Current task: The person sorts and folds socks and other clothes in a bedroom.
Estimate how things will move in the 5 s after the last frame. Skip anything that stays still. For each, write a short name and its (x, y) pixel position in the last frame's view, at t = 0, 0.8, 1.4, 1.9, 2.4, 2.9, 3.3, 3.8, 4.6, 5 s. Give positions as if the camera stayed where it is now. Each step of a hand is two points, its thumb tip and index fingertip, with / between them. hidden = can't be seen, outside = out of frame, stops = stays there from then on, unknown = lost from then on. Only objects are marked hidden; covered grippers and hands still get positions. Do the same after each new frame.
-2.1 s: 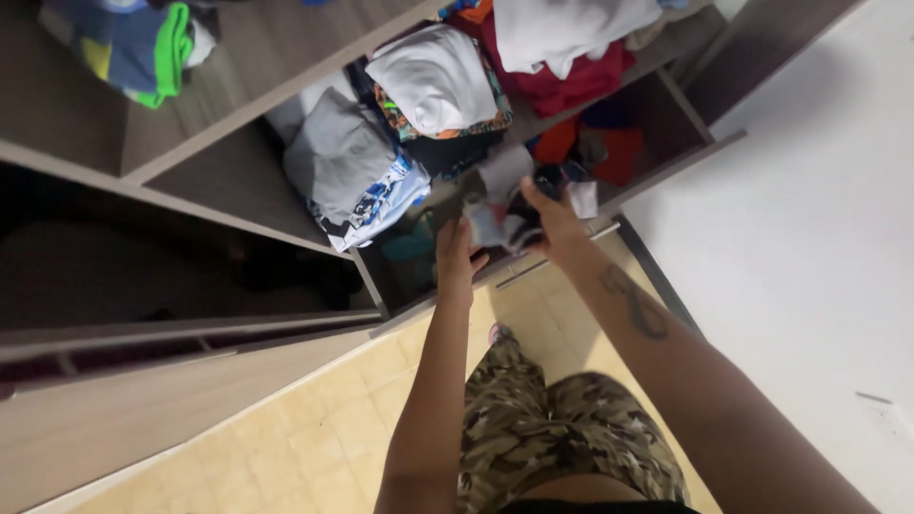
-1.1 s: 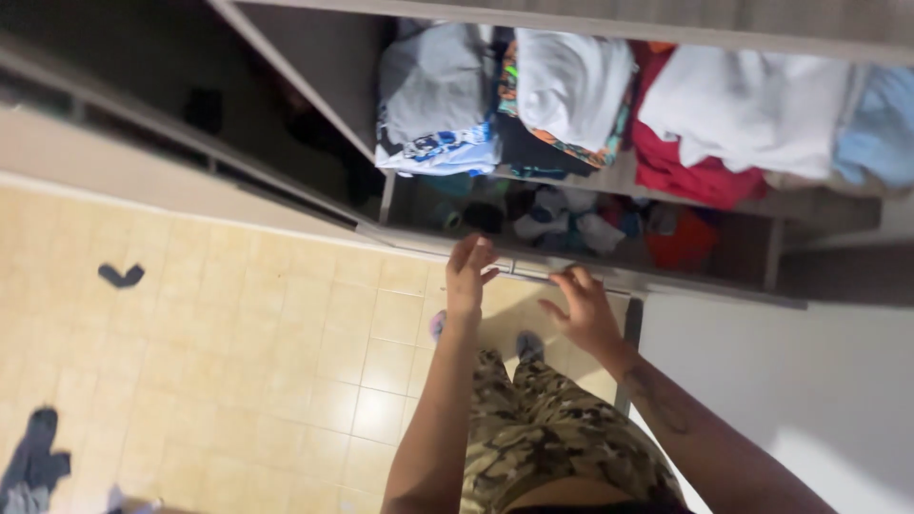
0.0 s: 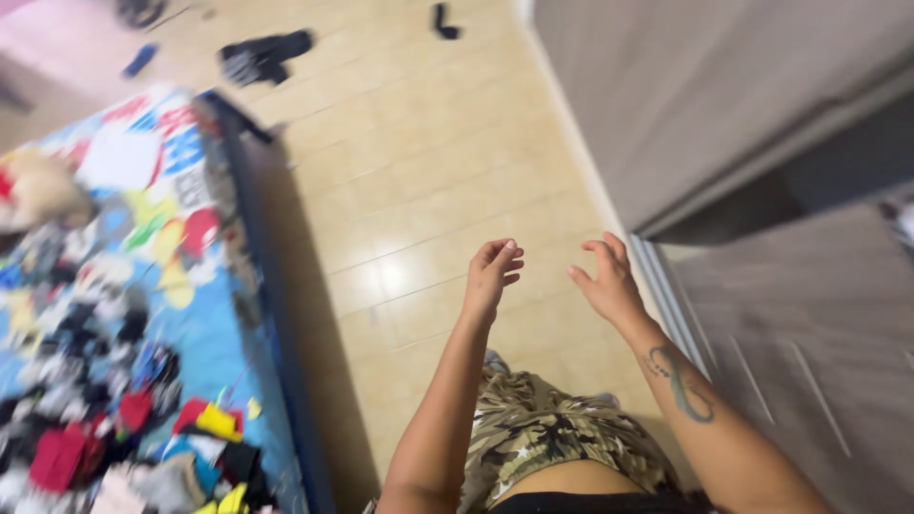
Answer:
left hand: (511, 243)/(514, 244) (268, 301)/(281, 299) (182, 251)/(194, 251) (127, 306)/(142, 304) (75, 313)/(90, 311) (80, 313)/(94, 312) (106, 334)/(118, 335) (76, 373)/(63, 395) (108, 359)/(93, 373) (108, 360)/(95, 373)
right hand: (571, 271)/(587, 246) (320, 292)/(318, 268) (204, 248)/(202, 236) (129, 294)/(128, 284) (54, 313)/(59, 305) (67, 314)/(69, 317) (97, 334)/(97, 335) (48, 357)/(48, 354) (50, 391)/(40, 396) (32, 376)/(13, 378)

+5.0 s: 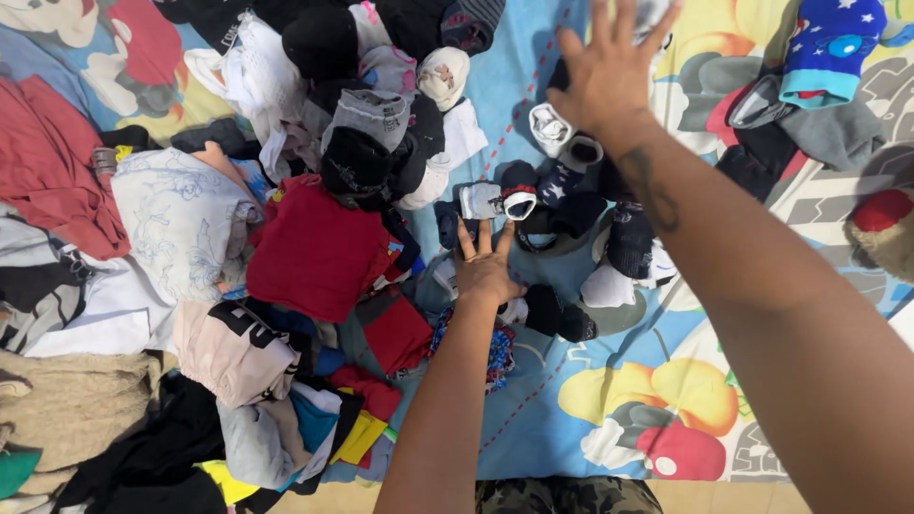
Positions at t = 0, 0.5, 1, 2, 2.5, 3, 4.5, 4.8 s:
cream rolled socks: (443, 76) (443, 76) (443, 76) (508, 150) (727, 305) stops
loose gray and black socks: (793, 140) (793, 140) (793, 140) (793, 140) (697, 82) hidden hidden hidden
left hand: (526, 296)/(512, 220) (525, 286)/(510, 230) (604, 217)/(596, 205) (576, 188)/(581, 141) (614, 303)/(638, 247) (518, 305)/(485, 267) (601, 375)/(590, 313) (584, 368)/(588, 315)
right hand: (553, 97)/(565, 37) (567, 181)/(568, 149) (655, 241)/(646, 227) (757, 187)/(816, 119) (688, 90)/(695, 73) (506, 239)/(498, 194) (577, 456)/(567, 416) (576, 420)/(600, 372)

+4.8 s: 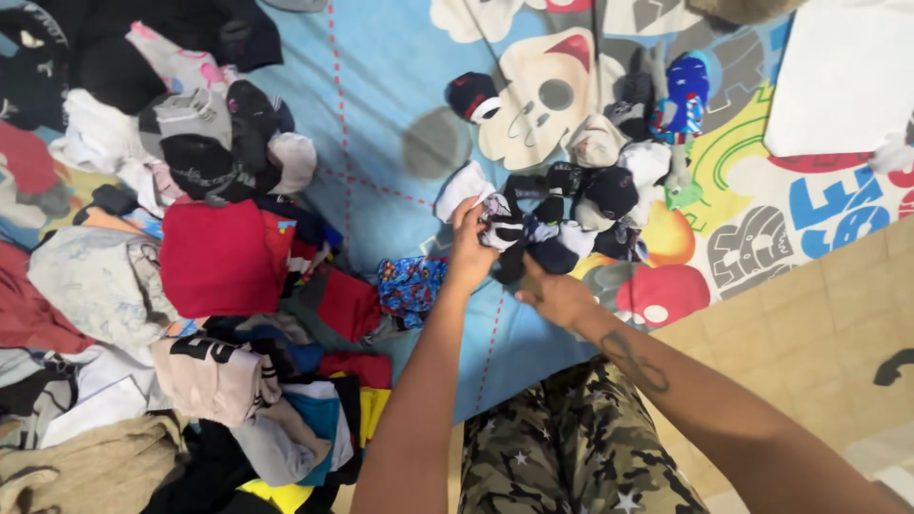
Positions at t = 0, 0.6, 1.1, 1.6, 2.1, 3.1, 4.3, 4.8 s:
blue star-patterned socks: (684, 94) (684, 94) (684, 94) (684, 94) (684, 94) (732, 85) (726, 100) (726, 100)
bundle of navy and pale gray socks: (466, 193) (514, 199) (497, 197) (554, 217) (538, 272) (609, 170) (324, 211) (175, 229)
left hand: (503, 249)/(486, 201) (546, 218)/(547, 183) (494, 215)/(486, 214) (544, 223)/(542, 221) (537, 250)/(538, 247) (603, 192)/(599, 161) (341, 211)/(315, 188) (185, 212)/(171, 209)
right hand: (518, 297)/(526, 247) (666, 197)/(686, 150) (775, 166)/(804, 143) (702, 177)/(732, 144) (620, 243)/(636, 212) (706, 154)/(723, 112) (555, 232)/(571, 190) (514, 230)/(527, 178)

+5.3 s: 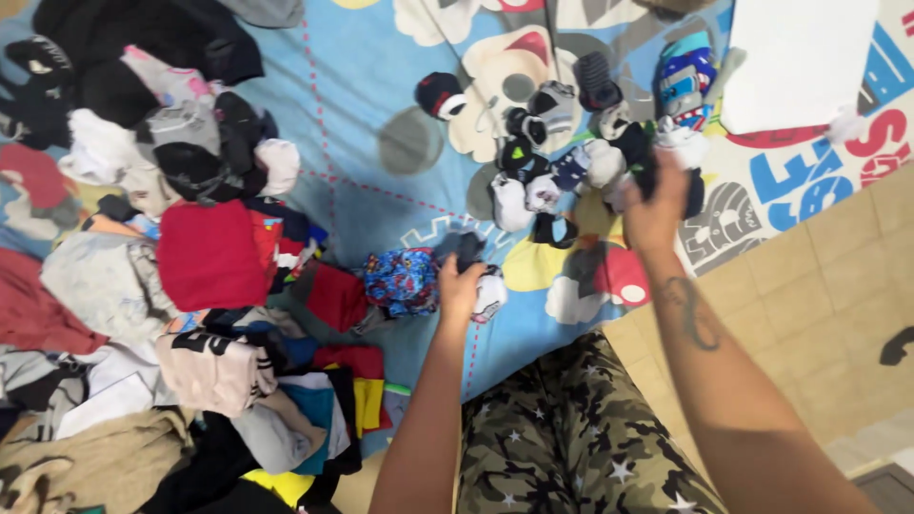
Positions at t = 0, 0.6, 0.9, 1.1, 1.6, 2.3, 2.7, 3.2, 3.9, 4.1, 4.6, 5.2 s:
blue star-patterned socks: (685, 83) (653, 81) (674, 62) (674, 62) (674, 62) (674, 62) (674, 62) (674, 62) (674, 62) (674, 62) hidden hidden
bundle of navy and pale gray socks: (474, 271) (569, 206) (517, 197) (466, 158) (506, 137) (508, 272) (499, 352) (526, 340) outside outside outside outside
white rolled socks: (651, 224) (651, 224) (651, 224) (651, 224) (622, 211) (624, 218) (625, 218) (613, 275) outside outside outside outside
left hand: (479, 263)/(470, 249) (571, 204)/(543, 160) (525, 193)/(509, 179) (468, 155)/(430, 116) (500, 121)/(490, 102) (511, 245)/(505, 242) (490, 309)/(499, 319) (524, 297)/(532, 312) outside outside outside outside
right hand: (622, 186)/(657, 147) (643, 127)/(657, 92) (693, 126)/(702, 98) (735, 161)/(757, 140) (683, 144)/(674, 140) (639, 248)/(653, 233) (589, 249)/(611, 221) (607, 287)/(601, 276) outside outside outside outside

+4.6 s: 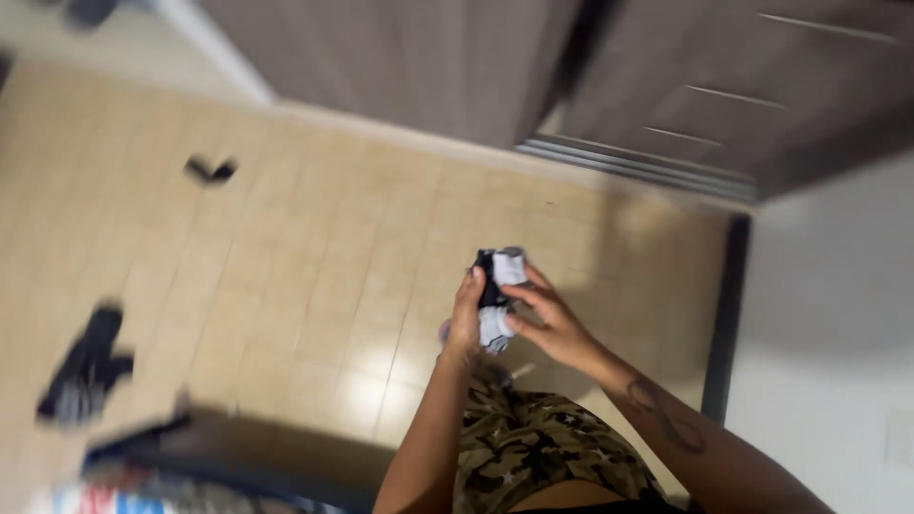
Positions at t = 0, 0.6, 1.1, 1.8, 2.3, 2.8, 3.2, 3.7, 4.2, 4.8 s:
wooden drawer with metal handle: (828, 21) (828, 21) (828, 21) (847, 26) (836, 69) (834, 47) (824, 14) (800, 21) (800, 21) hidden
bundle of navy and pale gray socks: (491, 300) (599, 148) (720, 73) outside outside hidden hidden hidden hidden hidden
white rolled socks: (510, 267) (629, 121) (748, 62) outside outside hidden hidden hidden hidden hidden
left hand: (474, 268)/(497, 262) (622, 124)/(624, 134) (748, 45)/(744, 61) outside outside outside outside outside/(683, 13) (516, 124)/(528, 132) (374, 411)/(388, 389)
right hand: (508, 319)/(502, 290) (639, 148)/(630, 143) (799, 71)/(802, 65) (821, 49)/(826, 44) (826, 89)/(821, 82) (825, 55)/(820, 54) (827, 11)/(826, 9) (774, 39)/(799, 7) (600, 145)/(590, 114) (442, 358)/(408, 344)

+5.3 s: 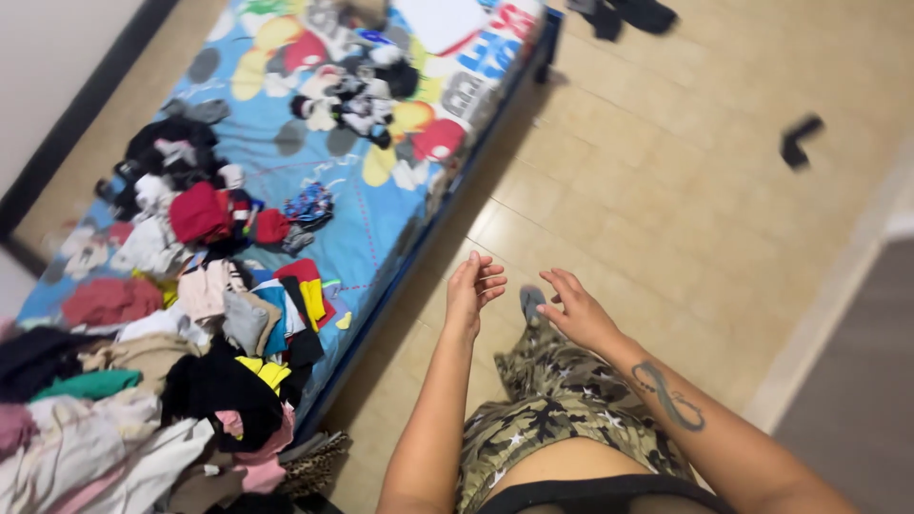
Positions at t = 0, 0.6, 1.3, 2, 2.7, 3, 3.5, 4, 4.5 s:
stack of folded clothes with gray top: (269, 321) (269, 321) (269, 321) (269, 321) (269, 321) (268, 312) (317, 297) (316, 299) (306, 299)
black and neon yellow garment: (226, 397) (226, 397) (226, 397) (226, 397) (226, 397) (223, 389) (247, 403) (240, 408) (233, 406)
left hand: (472, 254)/(490, 261) (391, 208)/(410, 211) (259, 208)/(279, 210) (241, 246)/(258, 245) (218, 307)/(225, 307) (237, 367)/(220, 360) (236, 419)/(236, 413) (257, 359)/(259, 350) (270, 323)/(256, 329)
right hand: (539, 309)/(542, 274) (440, 218)/(429, 192) (285, 219)/(277, 202) (242, 237)/(232, 230) (205, 295)/(191, 289) (221, 344)/(200, 340) (288, 327)/(273, 326) (288, 322)/(267, 326) (267, 297)/(240, 300)

